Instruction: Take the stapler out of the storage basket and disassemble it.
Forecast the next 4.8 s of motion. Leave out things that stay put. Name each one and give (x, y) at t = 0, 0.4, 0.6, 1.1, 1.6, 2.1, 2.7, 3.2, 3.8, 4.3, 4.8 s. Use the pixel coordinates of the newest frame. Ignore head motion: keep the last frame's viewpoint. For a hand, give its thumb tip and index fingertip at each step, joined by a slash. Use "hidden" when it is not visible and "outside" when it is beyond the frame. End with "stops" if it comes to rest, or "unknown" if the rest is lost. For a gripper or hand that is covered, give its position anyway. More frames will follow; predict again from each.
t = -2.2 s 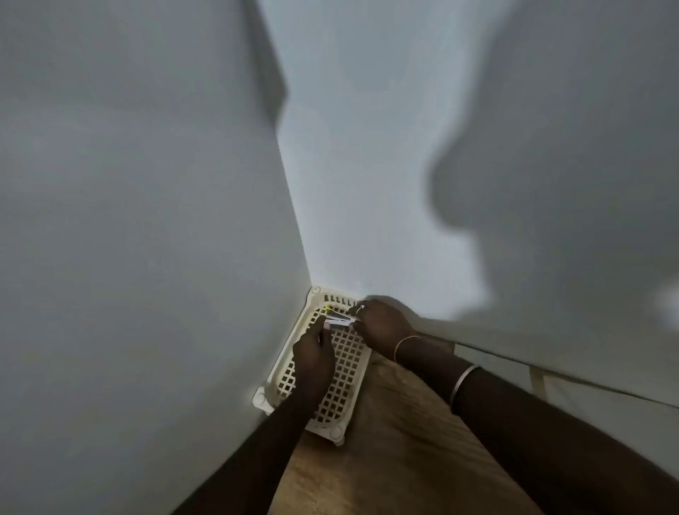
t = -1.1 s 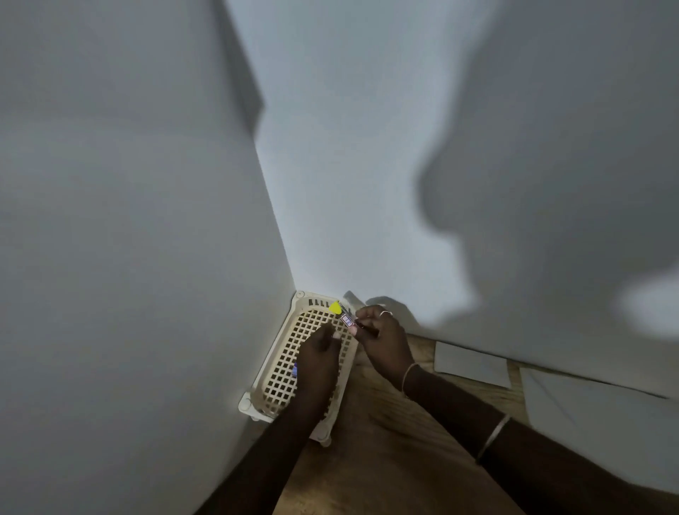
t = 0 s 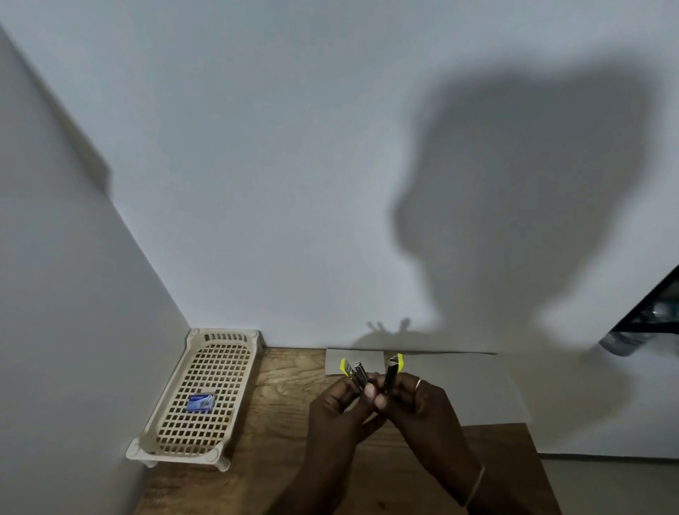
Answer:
metal stapler with yellow tips: (373, 375) (403, 390) (404, 401) (370, 411) (323, 409) (331, 437) (352, 464) (360, 480) (358, 453) (363, 452) (372, 500)
left hand: (375, 390)/(381, 382) (369, 377)/(377, 374) (364, 379)/(374, 375) (347, 379)/(358, 373) (337, 387)/(352, 373) (330, 395)/(346, 383) (336, 400)/(352, 398) (350, 411)/(361, 407) (340, 396)/(352, 393) (339, 415)/(346, 415) (350, 496)/(343, 475)
right hand: (374, 400)/(370, 381) (405, 392)/(400, 382) (408, 407)/(407, 391) (396, 392)/(388, 379) (346, 390)/(320, 373) (337, 392)/(308, 379) (342, 395)/(332, 400) (361, 398)/(353, 408) (387, 410)/(385, 421) (390, 455)/(385, 425) (409, 497)/(405, 480)

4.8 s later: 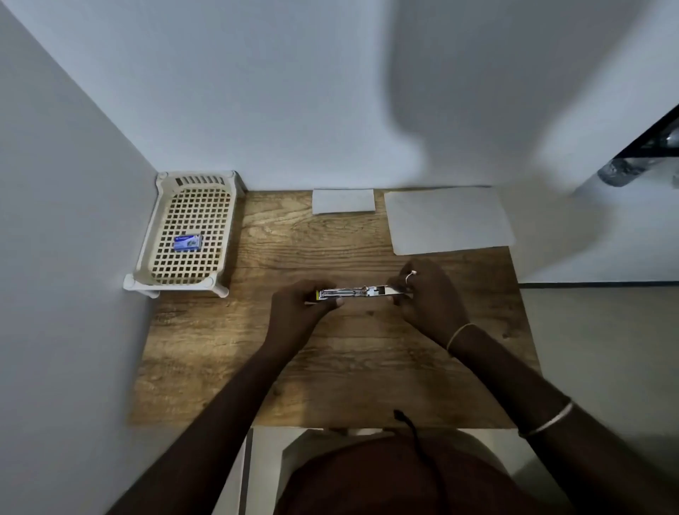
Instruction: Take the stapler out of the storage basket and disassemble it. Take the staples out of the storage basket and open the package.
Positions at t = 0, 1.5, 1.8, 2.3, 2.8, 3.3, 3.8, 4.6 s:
small blue staple box: (188, 243) (188, 243) (188, 243) (188, 243) (189, 242) (218, 231) (295, 229) (350, 228)
left hand: (341, 302)/(334, 287) (310, 299)/(298, 273) (187, 256)/(184, 246) (168, 253)/(165, 236) (171, 246)/(166, 229) (203, 231)/(197, 220) (287, 239)/(273, 221) (342, 233)/(329, 224)
right hand: (395, 301)/(392, 289) (366, 276)/(367, 271) (272, 251)/(276, 240) (199, 250)/(198, 226) (199, 242)/(195, 220) (224, 233)/(229, 203) (305, 239)/(311, 200) (386, 241)/(392, 209)

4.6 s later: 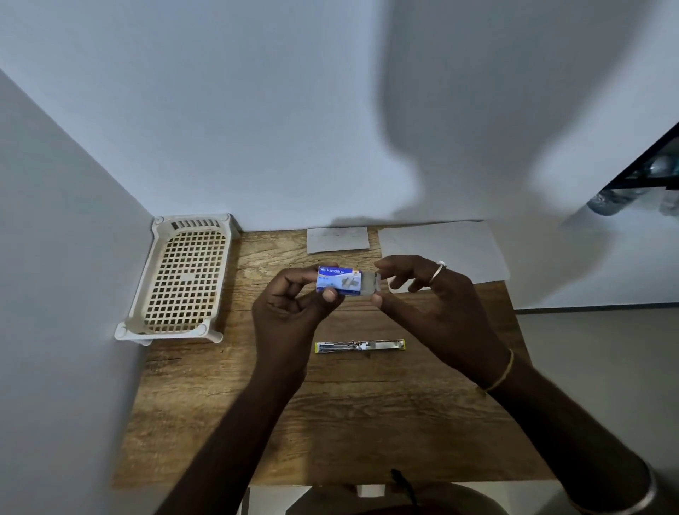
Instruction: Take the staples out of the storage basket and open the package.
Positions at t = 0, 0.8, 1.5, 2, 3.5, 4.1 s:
small blue staple box: (341, 280) (336, 280) (330, 293) (322, 301) (300, 342) (281, 387)
strip of metal staples: hidden (363, 290) (354, 292) (346, 298) hidden hidden
left hand: (333, 289)/(320, 278) (330, 287)/(307, 250) (324, 300)/(302, 266) (313, 308)/(299, 278) (307, 355)/(279, 324) (294, 391)/(267, 372)
right hand: (377, 296)/(381, 264) (378, 293)/(373, 285) (360, 298)/(358, 295) (353, 303)/(357, 304) (329, 335)/(331, 336) (289, 368)/(289, 366)

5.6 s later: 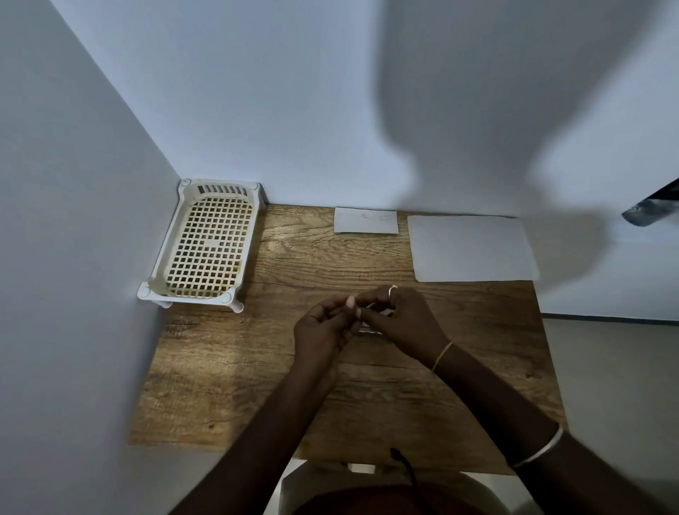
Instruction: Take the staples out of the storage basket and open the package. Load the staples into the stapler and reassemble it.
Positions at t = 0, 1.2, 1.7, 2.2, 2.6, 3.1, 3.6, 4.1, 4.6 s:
metal stapler with yellow tips: (369, 330) (369, 330) (369, 330) (369, 330) (369, 330) (369, 330) (369, 330) (343, 330) (342, 298)
left hand: (354, 304)/(351, 298) (320, 309)/(319, 304) (315, 315)/(315, 310) (316, 314)/(316, 310) (318, 314)/(317, 309) (324, 317)/(322, 310) (324, 315)/(322, 308) (325, 318)/(322, 309) (354, 309)/(337, 293)
right hand: (356, 308)/(351, 300) (364, 318)/(358, 315) (359, 329)/(358, 325) (358, 328)/(355, 324) (365, 330)/(363, 319) (363, 328)/(363, 324) (365, 335)/(364, 331) (366, 335)/(360, 309) (367, 308)/(366, 284)

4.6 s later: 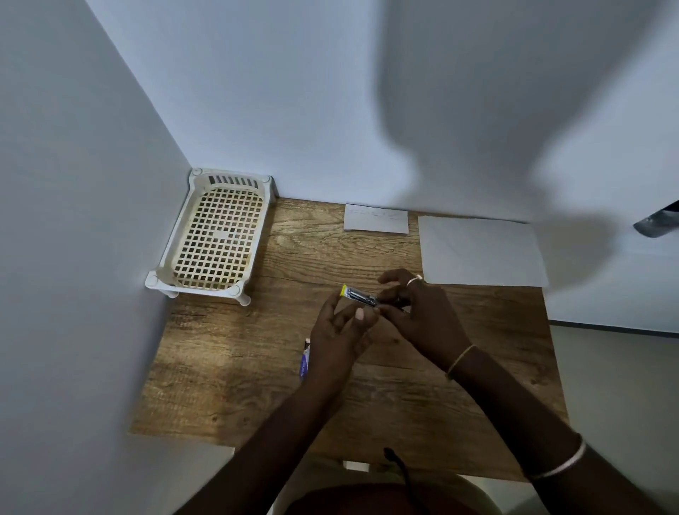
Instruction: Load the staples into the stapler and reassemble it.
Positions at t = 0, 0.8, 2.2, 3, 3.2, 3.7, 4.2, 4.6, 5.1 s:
metal stapler with yellow tips: (367, 299) (372, 260) (370, 267) (367, 269) (366, 271) (372, 271) (386, 287) (384, 287) (377, 276)
left hand: (366, 309)/(347, 291) (365, 260)/(380, 251) (358, 261)/(370, 250) (362, 268)/(373, 257) (360, 269)/(371, 258) (363, 269)/(375, 259) (368, 277)/(378, 265) (370, 280)/(374, 267) (366, 273)/(372, 260)
right hand: (377, 308)/(378, 284) (394, 262)/(378, 248) (384, 279)/(381, 269) (392, 276)/(388, 264) (392, 283)/(393, 278) (389, 285)/(391, 277) (383, 275)/(397, 290) (385, 275)/(391, 291) (389, 276)/(391, 277)

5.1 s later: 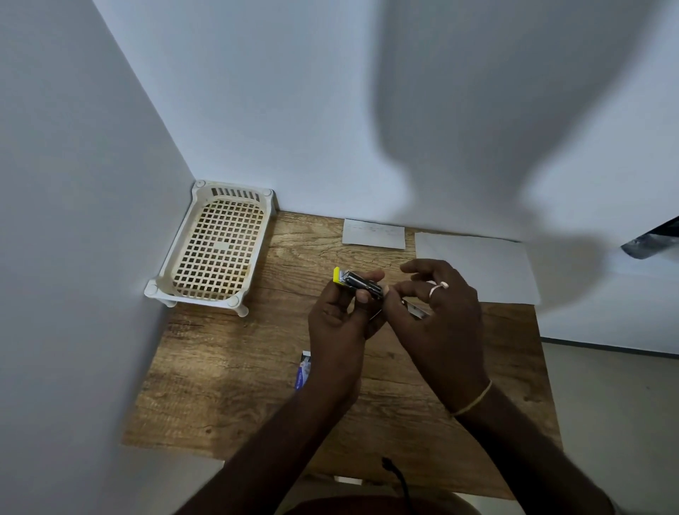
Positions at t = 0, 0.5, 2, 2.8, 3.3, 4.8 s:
metal stapler with yellow tips: (377, 291) (383, 293) (377, 292) (403, 314) (408, 322) (400, 312)
left hand: (365, 287)/(372, 275) (365, 288)/(375, 275) (373, 292)/(380, 283) (378, 295)/(388, 288) (381, 301)/(391, 293) (378, 296)/(387, 288)
right hand: (388, 291)/(389, 292) (385, 297)/(390, 283) (385, 300)/(390, 294) (400, 304)/(384, 296) (400, 304)/(390, 300) (393, 302)/(395, 282)

